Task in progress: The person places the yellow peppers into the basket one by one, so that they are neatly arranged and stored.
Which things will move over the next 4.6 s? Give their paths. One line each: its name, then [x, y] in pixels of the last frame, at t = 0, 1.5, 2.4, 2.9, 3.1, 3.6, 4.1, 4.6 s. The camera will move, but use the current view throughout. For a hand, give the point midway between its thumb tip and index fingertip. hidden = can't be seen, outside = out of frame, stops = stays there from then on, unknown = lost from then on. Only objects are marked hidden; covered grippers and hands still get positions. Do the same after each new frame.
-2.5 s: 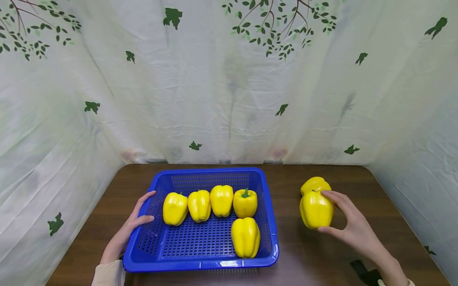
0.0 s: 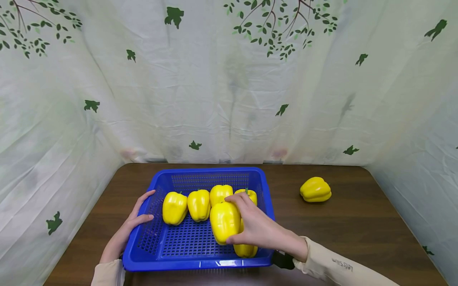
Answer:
yellow bell pepper: [225, 222] [217, 236] stops
right hand: [219, 219] [210, 233] [218, 230] [219, 221] [221, 218] [229, 214] [248, 208] [279, 197]

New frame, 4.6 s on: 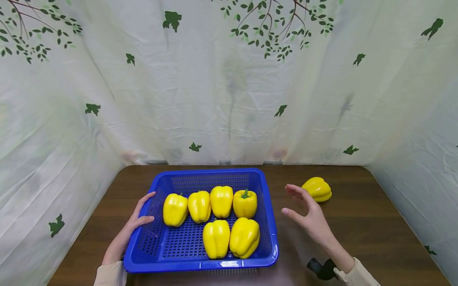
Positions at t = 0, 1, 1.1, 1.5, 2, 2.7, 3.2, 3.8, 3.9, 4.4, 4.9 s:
yellow bell pepper: [317, 189] [315, 190] [315, 190] [314, 189] [313, 187] [315, 188] [319, 188] [300, 179] [297, 179] [271, 184] [242, 190]
right hand: [279, 197] [311, 187] [311, 187] [309, 185] [307, 185] [311, 186] [314, 187] [295, 179] [291, 179] [264, 184] [235, 190]

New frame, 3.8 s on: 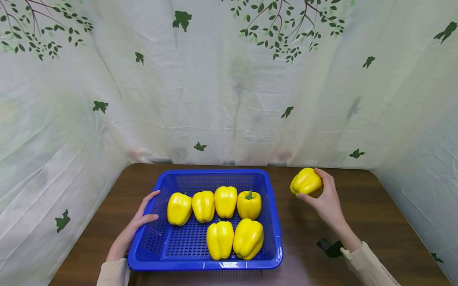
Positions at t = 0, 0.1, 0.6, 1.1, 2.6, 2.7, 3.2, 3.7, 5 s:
yellow bell pepper: [306, 182] [302, 182] [276, 186] [248, 191] [193, 220] [191, 223] [188, 238] [188, 241] [192, 241]
right hand: [300, 181] [296, 181] [269, 186] [240, 191] [183, 218] [181, 222] [179, 235] [179, 239] [183, 222]

